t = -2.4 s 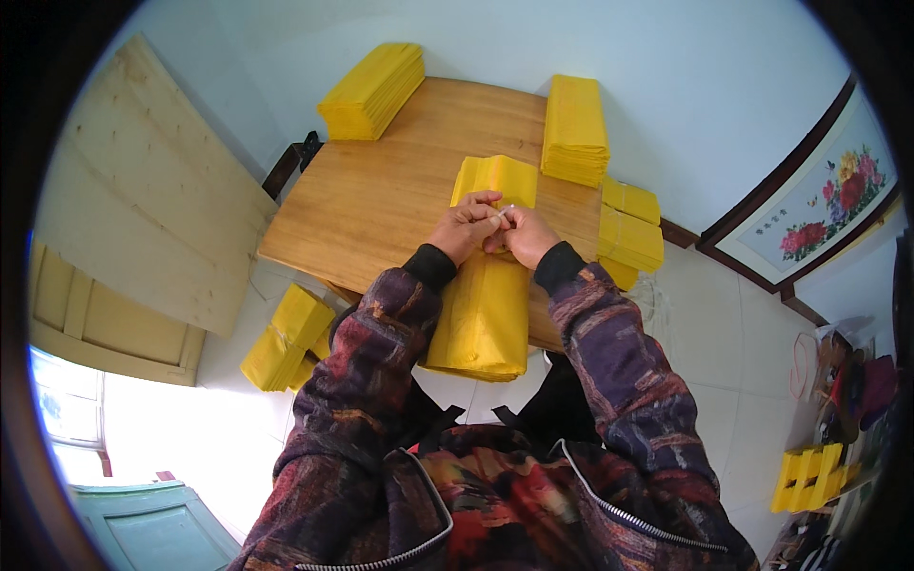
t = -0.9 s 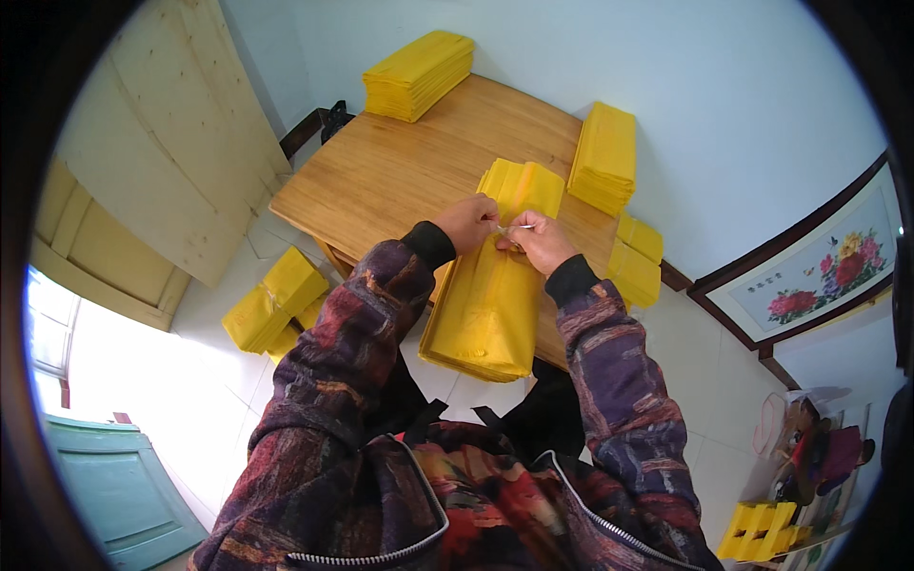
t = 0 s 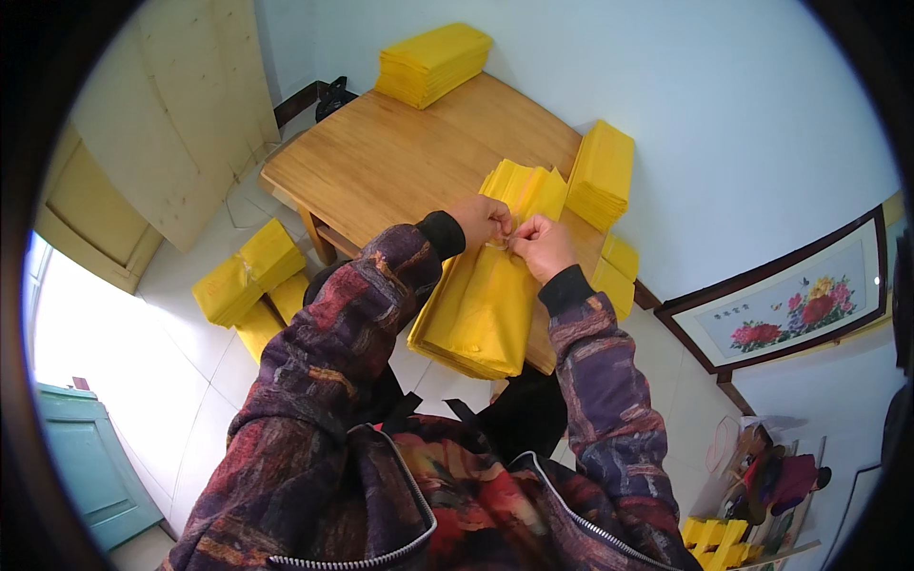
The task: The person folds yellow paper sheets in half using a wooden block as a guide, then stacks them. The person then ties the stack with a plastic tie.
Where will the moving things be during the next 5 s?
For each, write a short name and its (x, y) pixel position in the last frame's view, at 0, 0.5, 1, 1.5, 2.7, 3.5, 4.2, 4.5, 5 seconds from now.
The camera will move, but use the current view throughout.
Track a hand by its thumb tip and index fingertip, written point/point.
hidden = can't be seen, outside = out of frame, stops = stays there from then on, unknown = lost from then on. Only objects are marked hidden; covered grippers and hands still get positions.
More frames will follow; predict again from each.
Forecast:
left hand: (495, 231)/(502, 231) (505, 241)/(508, 229) (506, 235)/(506, 238) (505, 232)/(502, 229) (483, 233)/(481, 235) (483, 232)/(480, 235) (485, 231)/(483, 233) (484, 234)/(483, 231) (508, 239)/(503, 237)
right hand: (508, 240)/(515, 238) (512, 238)/(519, 232) (512, 238)/(518, 235) (518, 239)/(523, 240) (523, 259)/(526, 256) (511, 251)/(513, 252) (502, 244)/(515, 240) stops

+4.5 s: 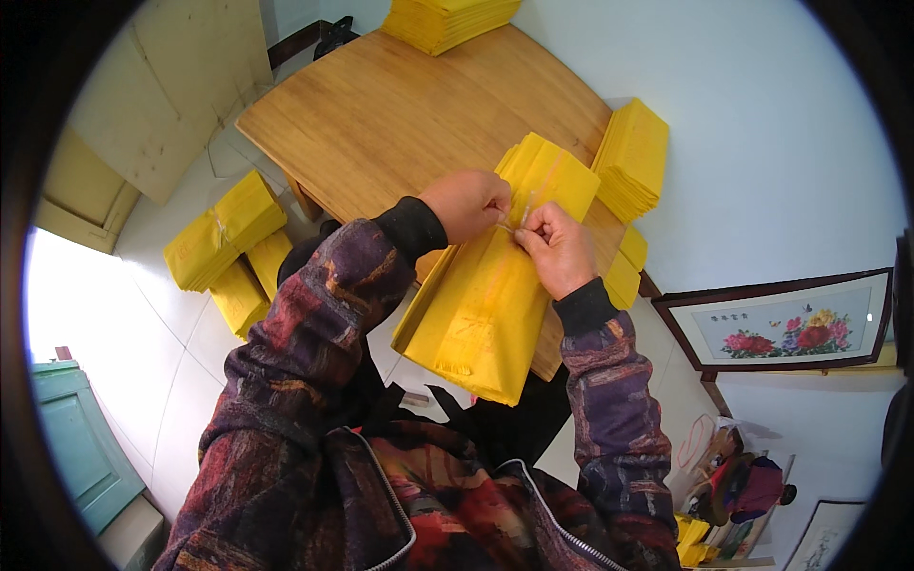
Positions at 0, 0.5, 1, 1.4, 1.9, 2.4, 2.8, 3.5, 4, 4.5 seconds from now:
left hand: (496, 217)/(495, 212) (525, 228)/(519, 223) (512, 223)/(520, 218) (510, 233)/(511, 227) (514, 237)/(510, 229) (512, 240)/(508, 230) (513, 237)/(509, 227) (513, 236)/(510, 228) (513, 236)/(509, 229) (520, 231)/(521, 226)

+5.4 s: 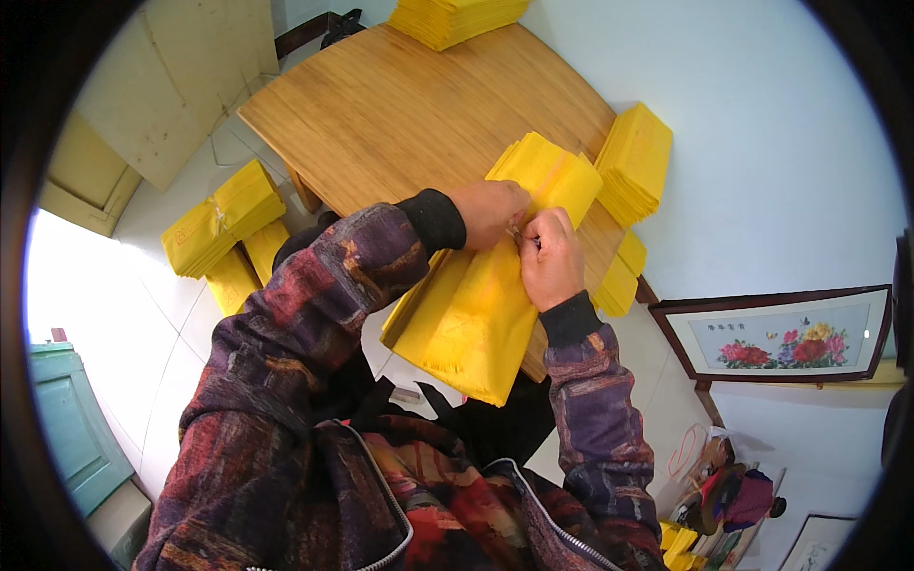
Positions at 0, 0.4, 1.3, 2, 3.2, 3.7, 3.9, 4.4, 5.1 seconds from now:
thin white plastic tie: (520, 234) (520, 233) (515, 236) (491, 215) (525, 262) (531, 259) (523, 263) (513, 237) (519, 236)
left hand: (501, 231)/(512, 221) (506, 228)/(512, 227) (488, 179)/(490, 177) (474, 211)/(465, 190) (529, 239)/(554, 207) (540, 229)/(565, 195) (535, 238)/(564, 201) (585, 189)/(591, 154) (417, 296)/(432, 282)
right hand: (528, 235)/(534, 236) (526, 236)/(531, 235) (562, 236)/(568, 231) (528, 266)/(507, 255) (451, 331)/(516, 283) (432, 324)/(474, 275) (415, 328)/(454, 280) (436, 328)/(466, 285) (560, 250)/(569, 228)

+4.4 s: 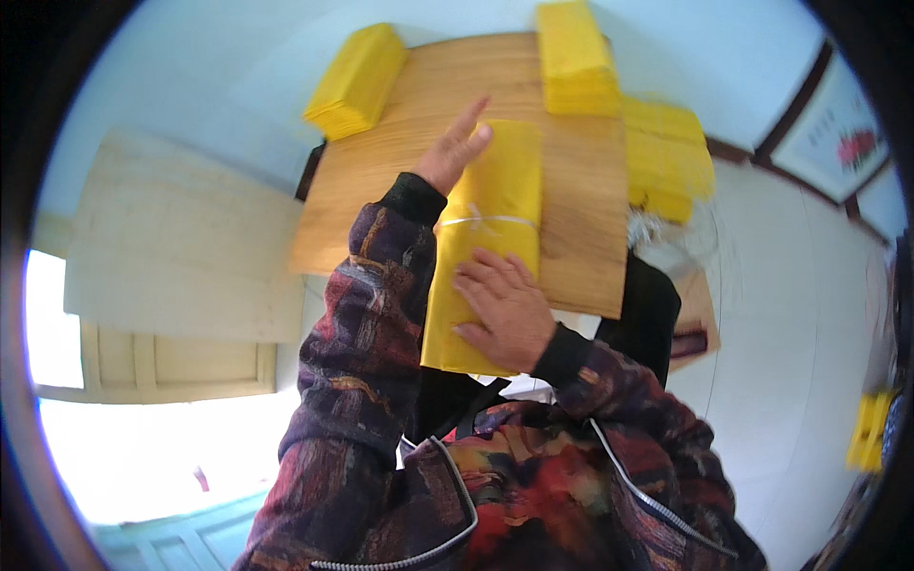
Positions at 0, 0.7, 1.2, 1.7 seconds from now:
stack of folded yellow paper: (486, 240) (481, 251) (490, 258) (497, 263)
left hand: (493, 136)/(488, 102) (459, 309)/(483, 288) (489, 355)/(499, 314) (482, 320)/(512, 308)
right hand: (465, 327)/(464, 281) (504, 202)/(504, 177) (499, 205)/(491, 166) (493, 197)/(489, 157)

